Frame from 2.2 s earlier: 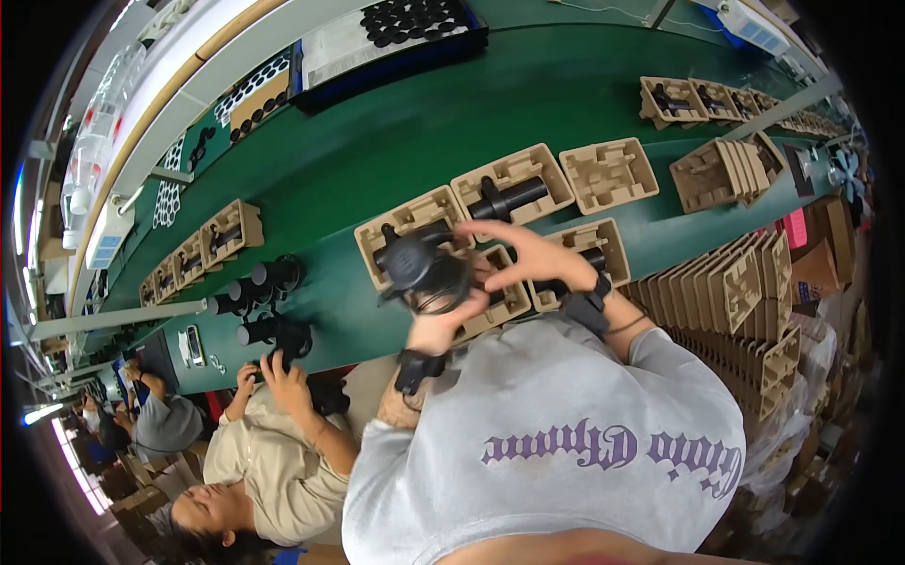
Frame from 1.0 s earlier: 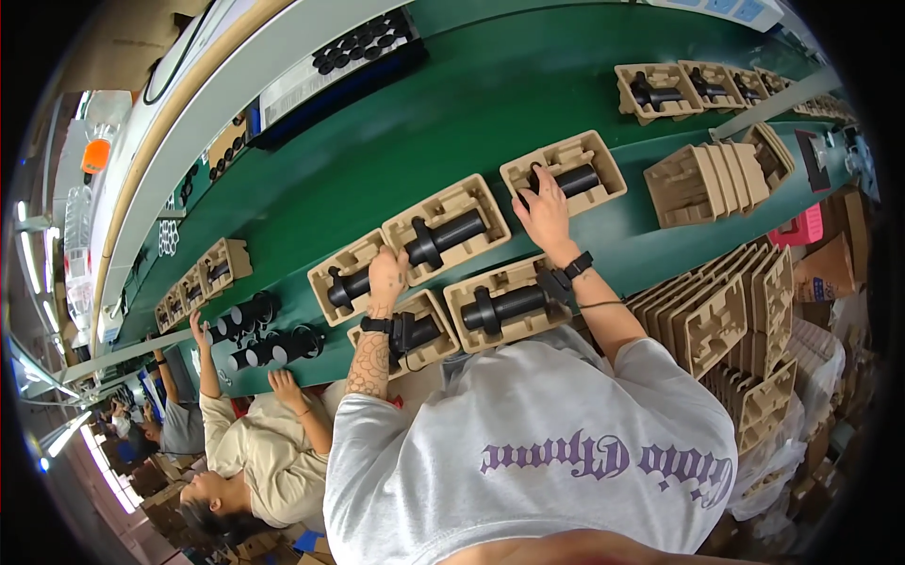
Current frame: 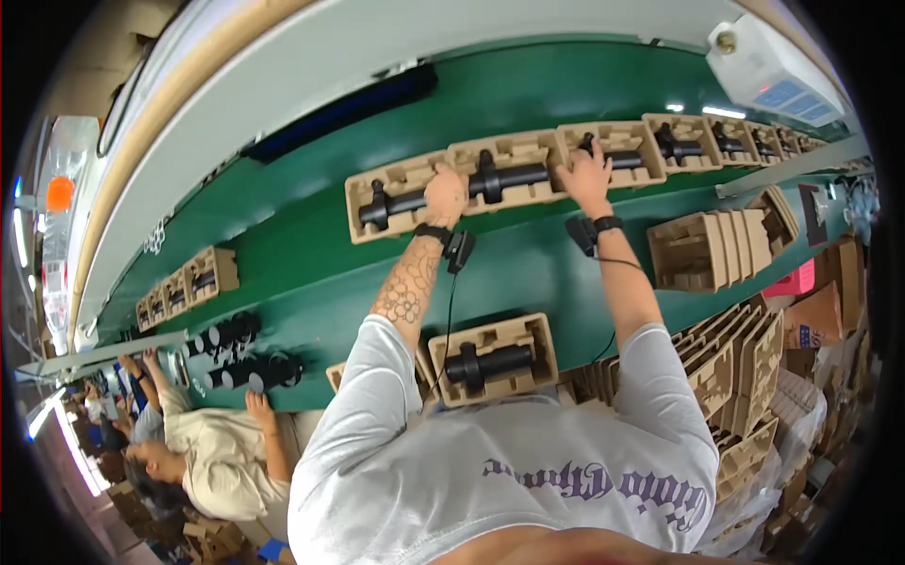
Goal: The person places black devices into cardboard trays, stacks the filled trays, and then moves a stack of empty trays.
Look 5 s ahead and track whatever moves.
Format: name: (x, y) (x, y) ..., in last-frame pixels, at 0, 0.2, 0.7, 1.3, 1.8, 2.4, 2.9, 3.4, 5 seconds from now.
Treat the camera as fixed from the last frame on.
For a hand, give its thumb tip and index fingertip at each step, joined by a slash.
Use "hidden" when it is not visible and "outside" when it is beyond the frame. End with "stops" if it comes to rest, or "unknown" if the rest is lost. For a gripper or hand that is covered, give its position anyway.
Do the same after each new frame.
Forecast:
cardboard tray with black device: (399, 198) (401, 197) (413, 195) (411, 201) (411, 201) (411, 201) (423, 194) (425, 197) (433, 209)
cardboard tray with black device: (506, 172) (513, 170) (525, 167) (523, 176) stops
cardboard tray with black device: (371, 379) (371, 379) (371, 379) (371, 381) (225, 265) (266, 250) (265, 244) (269, 250) (280, 241)
cardboard tray with black device: (492, 360) (492, 360) (492, 360) (477, 349) (295, 216) (340, 220) (341, 219) (346, 221) (360, 216)
left hand: (461, 175)/(446, 174) (462, 171)/(446, 171) (483, 172)/(462, 173) (437, 350)/(423, 352) (262, 223)/(247, 222) (312, 226)/(302, 223) (317, 222)/(307, 218) (327, 231)/(306, 210) (349, 229)/(309, 207)
right hand: (560, 168)/(572, 162) (564, 162)/(573, 155) (577, 152)/(592, 140) (523, 290)/(516, 283) (548, 270)/(533, 265) (552, 298)/(544, 292) (459, 222)/(442, 191) (476, 215)/(451, 188) (514, 297)/(525, 272)

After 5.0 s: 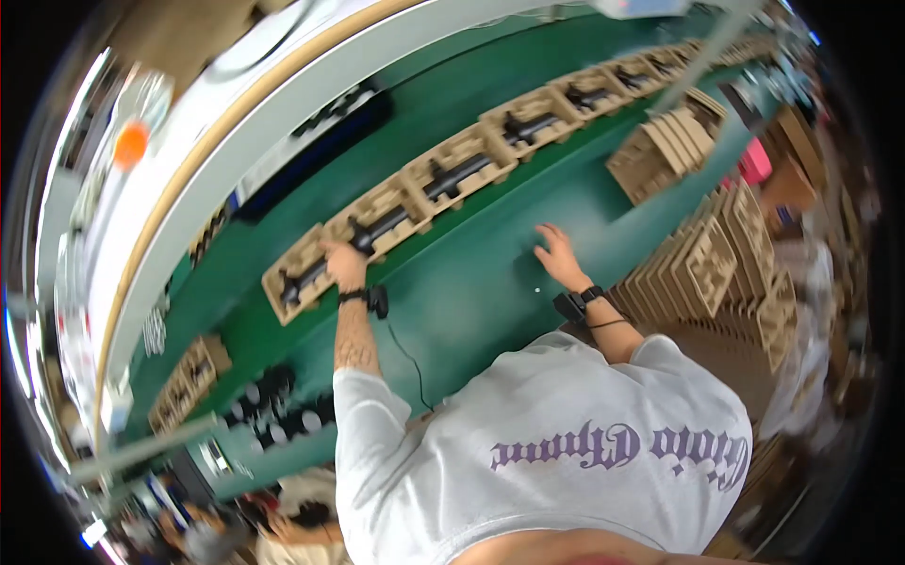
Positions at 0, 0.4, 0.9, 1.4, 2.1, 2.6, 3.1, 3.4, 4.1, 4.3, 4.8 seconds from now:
cardboard tray with black device: (301, 275) (324, 263) stops
cardboard tray with black device: (379, 222) (405, 207) stops
cardboard tray: (641, 167) (641, 167) (515, 238) (492, 272) (376, 346) (415, 338) (313, 342) (326, 343) (340, 339) stops
cardboard tray: (667, 145) (663, 149) (547, 227) (521, 256) (416, 306) (444, 301) (423, 323) (429, 290) (421, 282) stops
cardboard tray: (683, 136) (679, 142) (575, 218) (548, 242) (520, 274) (508, 289) (508, 289) (508, 289) (521, 210) (521, 212) (551, 269)
cardboard tray: (697, 129) (694, 137) (607, 199) (575, 217) (552, 250) (551, 234) (551, 234) (551, 234) (536, 242) (539, 236) (573, 265)
left hand: (360, 251)/(315, 241) (378, 243)/(368, 227) (520, 230)/(519, 224) (499, 263)/(493, 258) (398, 320)/(393, 321) (410, 326)/(404, 313) (327, 303)/(323, 307) (363, 304)/(354, 305) (528, 209)/(513, 214) (562, 199)/(546, 199) (540, 301)/(540, 294)
right hand: (540, 245)/(541, 221) (661, 159)/(670, 144) (557, 251)/(542, 211) (528, 235)/(509, 210) (511, 246)/(499, 220) (481, 319)/(405, 297) (467, 337)/(443, 290) (487, 303)/(477, 274) (535, 187)/(529, 164) (554, 180)/(544, 165) (595, 299)/(552, 220)

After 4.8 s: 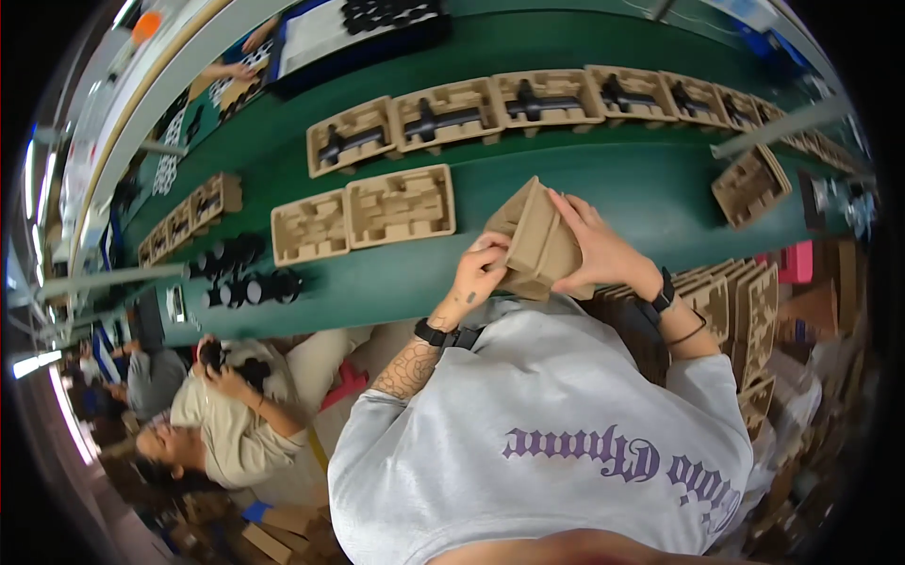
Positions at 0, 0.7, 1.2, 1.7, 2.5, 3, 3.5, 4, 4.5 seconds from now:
cardboard tray: (520, 234) (360, 310) (374, 286) (388, 291) (346, 139) stops
cardboard tray: (554, 247) (539, 193) stops
cardboard tray: (749, 185) (749, 185) (767, 194) (744, 218) (568, 287) (546, 318) (471, 285) (470, 273) (470, 273)
cardboard tray: hidden hidden hidden (762, 219) (596, 282) (578, 315) (639, 237) (659, 245) (676, 242)
cardboard tray: hidden hidden hidden (788, 220) (631, 278) (612, 314) (668, 250) (686, 255) (706, 263)
left hand: (508, 267)/(512, 260) (413, 309)/(405, 321) (417, 276)/(407, 277) (459, 264)/(458, 247) (559, 276)/(566, 265) (544, 303)/(540, 282) (531, 269)/(517, 261) (612, 240)/(597, 240) (682, 244)/(681, 237)
right hand: (561, 292)/(554, 194) (591, 234)/(584, 191) (780, 151)/(791, 147) (758, 218)/(764, 204) (642, 319)/(610, 255) (626, 356)/(595, 300) (672, 285)/(675, 211) (685, 289)/(691, 214) (707, 310)/(724, 226)

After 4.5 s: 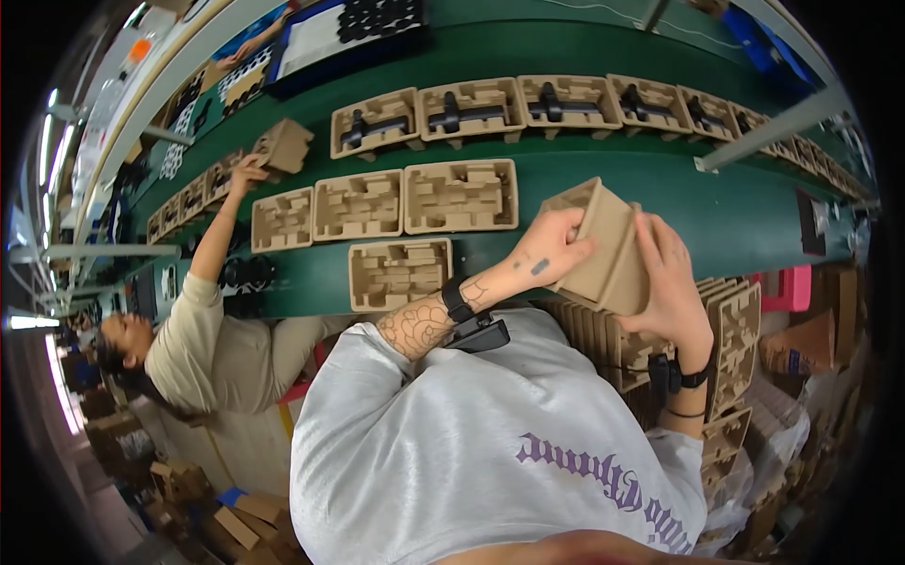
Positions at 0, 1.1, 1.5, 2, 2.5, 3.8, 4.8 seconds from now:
cardboard tray: (583, 240) (525, 282) (522, 274) (509, 278) hidden (531, 255) (492, 272)
cardboard tray: (619, 263) (616, 208) (584, 202) stops
left hand: (591, 242)/(593, 235) (583, 300)/(576, 285) (581, 285)/(569, 272) (571, 292)/(554, 263) (448, 325)/(466, 313) (177, 494)/(181, 496) (234, 172)/(226, 163)
right hand: (628, 318)/(640, 219) (649, 255)/(663, 225) (644, 242)/(642, 229) (693, 313)/(679, 294) (561, 291)/(570, 276) (514, 274)/(515, 275) (478, 250)/(472, 249)

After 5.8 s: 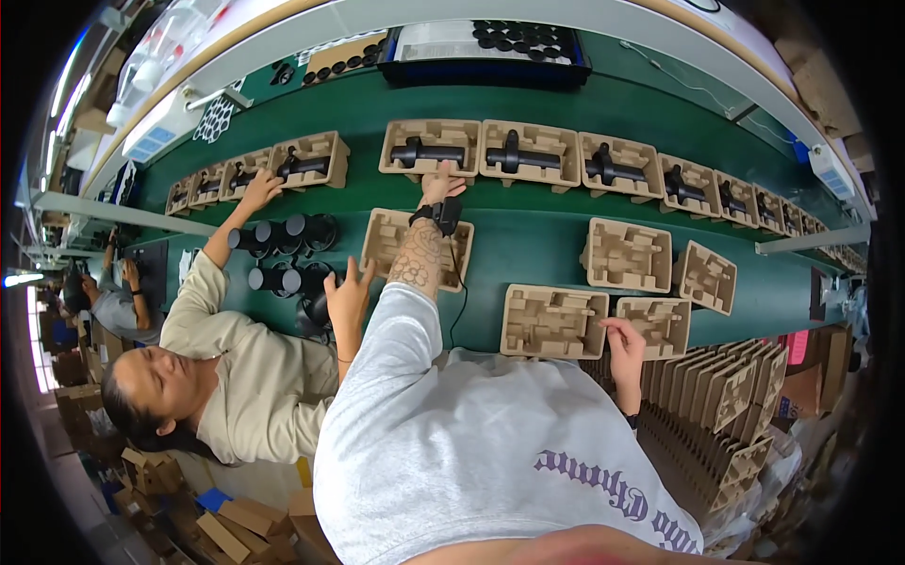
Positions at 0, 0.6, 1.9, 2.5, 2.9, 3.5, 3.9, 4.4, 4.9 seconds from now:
cardboard tray: (430, 147) (297, 156) stops
cardboard tray: (414, 249) (414, 249) (414, 249) (420, 256) (438, 259) stops
black device: hidden hidden hidden hidden hidden (289, 236) (300, 231) (340, 213) (552, 321)
black device: hidden hidden hidden hidden hidden (276, 286) (297, 286) (291, 317) (322, 352)
black device: hidden hidden hidden hidden hidden (251, 281) (255, 270) (274, 276) (310, 247)
left hand: (449, 158)/(452, 163) (527, 233)/(538, 216) (402, 337)/(406, 333) (379, 284)/(391, 289) (385, 292)/(393, 298) (301, 268)/(280, 262) (270, 263)/(257, 252) (270, 272)/(252, 263) (295, 281)/(324, 260)
right hand: (612, 326)/(605, 323) (597, 292)/(588, 291) (465, 255)/(473, 229) (468, 243)/(455, 207) (489, 190)/(493, 161) (348, 189)/(334, 165) (287, 222)/(269, 206) (356, 206)/(356, 186) (597, 310)/(595, 314)

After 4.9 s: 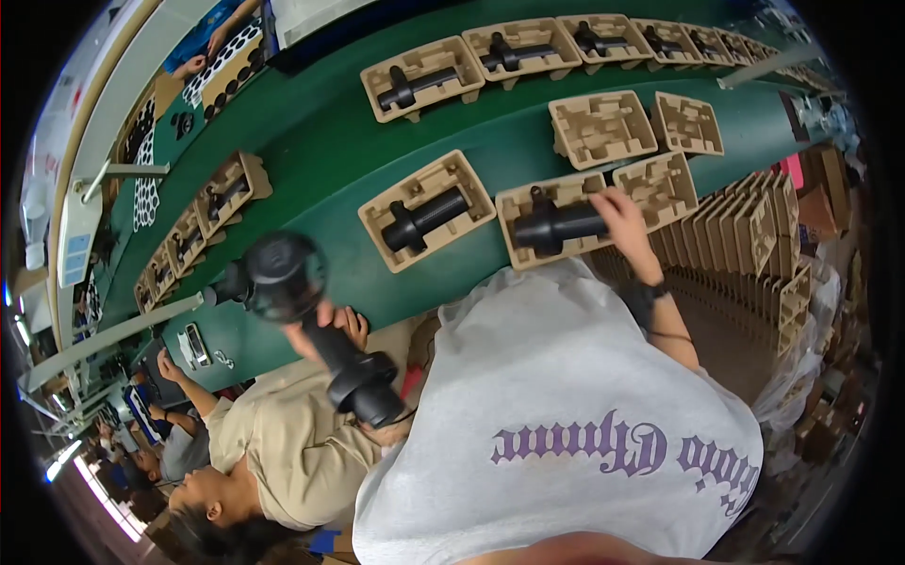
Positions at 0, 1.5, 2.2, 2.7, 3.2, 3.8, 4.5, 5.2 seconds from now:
black device: (560, 226) (541, 221) stops
black device: (353, 374) (621, 185) (635, 199) stops
black device: (284, 277) (514, 265) (596, 148) (645, 165) (652, 147) (610, 135) (620, 136) (620, 136)
black device: hidden (250, 283) (250, 283) (250, 283) (264, 297) (396, 241) (719, 122) (713, 128)
left hand: (288, 319)/(305, 283) (516, 196)/(535, 188) (378, 191)/(376, 185) (283, 259)/(286, 269) (193, 242)/(200, 232) (347, 279)/(351, 285) (615, 155)/(596, 142) (484, 152)/(471, 170)
right hand: (602, 196)/(601, 201) (632, 192)/(625, 173) (606, 193)/(600, 146) (636, 184)/(641, 175) (665, 175)/(676, 132) (622, 130)/(612, 108) (701, 134)/(700, 109) (656, 128)/(655, 121)

